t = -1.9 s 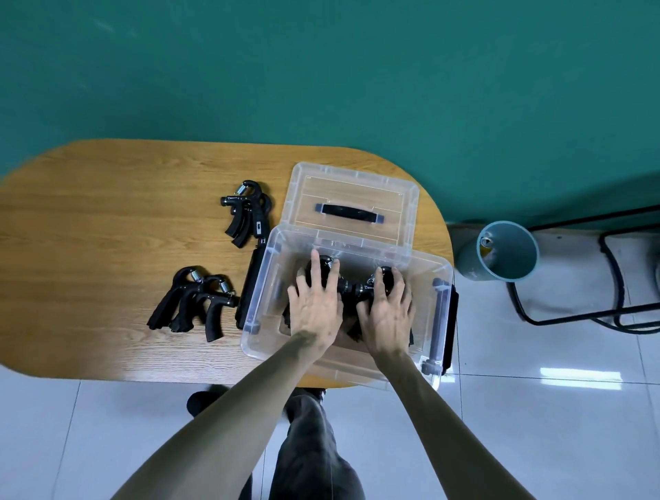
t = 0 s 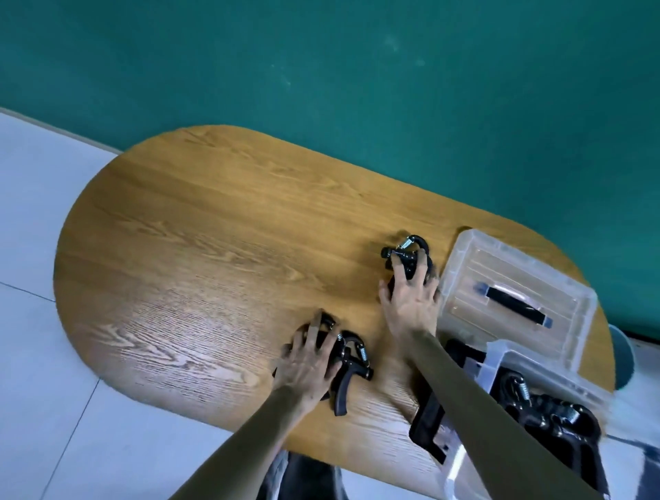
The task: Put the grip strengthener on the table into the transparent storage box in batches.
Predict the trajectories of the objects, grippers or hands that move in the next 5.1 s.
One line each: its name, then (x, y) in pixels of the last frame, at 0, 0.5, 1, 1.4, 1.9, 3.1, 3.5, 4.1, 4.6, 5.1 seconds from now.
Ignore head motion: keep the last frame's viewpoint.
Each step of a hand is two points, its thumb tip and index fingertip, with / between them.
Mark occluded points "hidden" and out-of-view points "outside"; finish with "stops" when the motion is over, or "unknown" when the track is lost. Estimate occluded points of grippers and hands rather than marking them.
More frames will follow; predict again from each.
black grip strengthener: (307, 345) (309, 330) (312, 312) (329, 316) (498, 427) (507, 408) (514, 410) stops
black grip strengthener: (408, 264) (406, 269) (402, 274) (448, 331) (606, 473) (574, 441) (579, 443) stops

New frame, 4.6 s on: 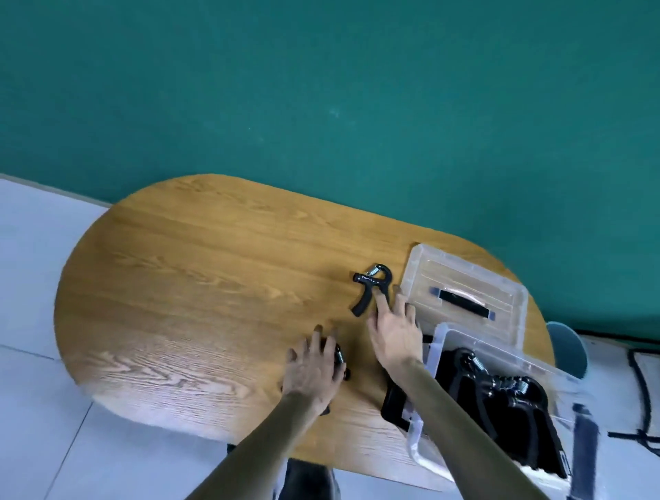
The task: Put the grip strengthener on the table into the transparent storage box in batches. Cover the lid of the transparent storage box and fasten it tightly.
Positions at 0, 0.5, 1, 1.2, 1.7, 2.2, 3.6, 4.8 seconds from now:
black grip strengthener: (328, 366) (320, 366) (307, 350) (295, 338) (332, 327) (463, 388) (458, 381) (458, 381)
black grip strengthener: (374, 288) (374, 286) (365, 287) (360, 290) (411, 337) (544, 426) (515, 407) (515, 407)
left hand: (345, 359)/(331, 327) (333, 376)/(330, 328) (318, 353)/(318, 311) (311, 337)/(301, 299) (352, 338)/(344, 287) (499, 414)/(502, 358) (543, 378)/(526, 341) unknown
right hand: (375, 315)/(378, 288) (357, 286)/(372, 262) (351, 293)/(359, 266) (350, 298)/(354, 264) (386, 376)/(399, 326) (523, 470)/(550, 421) (553, 389)/(560, 364) unknown

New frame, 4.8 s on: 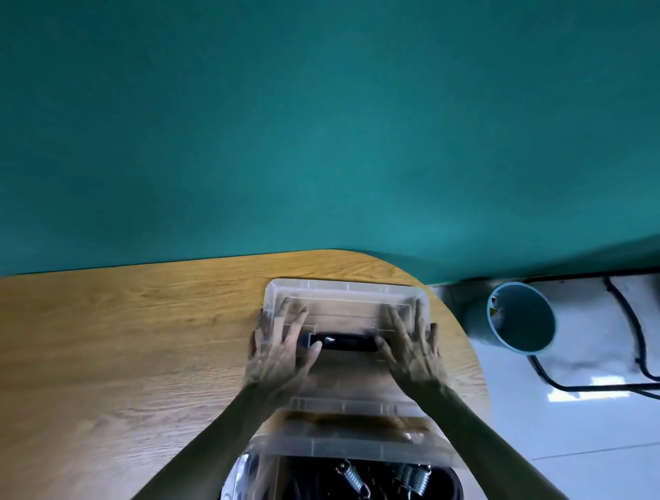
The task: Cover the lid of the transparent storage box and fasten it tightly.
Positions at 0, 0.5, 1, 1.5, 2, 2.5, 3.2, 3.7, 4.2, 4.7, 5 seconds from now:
transparent box lid with black handle: hidden hidden (361, 323) (395, 314) (406, 484) outside outside outside outside stops

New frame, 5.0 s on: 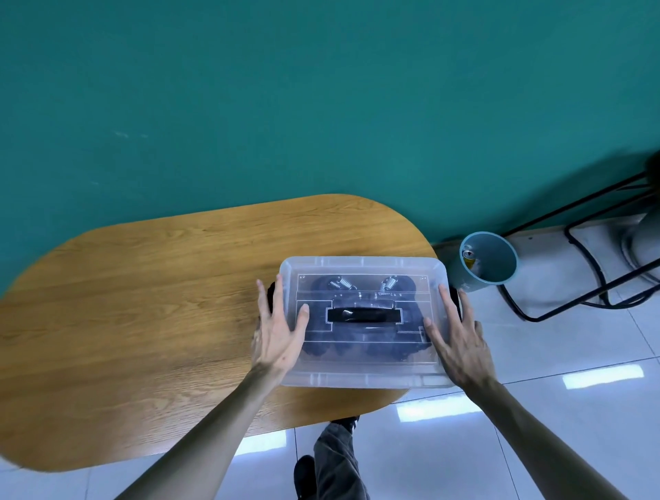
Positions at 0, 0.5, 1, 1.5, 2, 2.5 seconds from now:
left hand: (305, 307)/(276, 275) (303, 306)/(277, 274) (307, 303)/(279, 273) (327, 320)/(306, 290) (300, 331)/(307, 281) (289, 336)/(310, 280)
right hand: (426, 320)/(444, 285) (428, 320)/(447, 287) (429, 320)/(443, 287) (406, 324)/(424, 295) (412, 342)/(426, 286) (440, 344)/(422, 291)

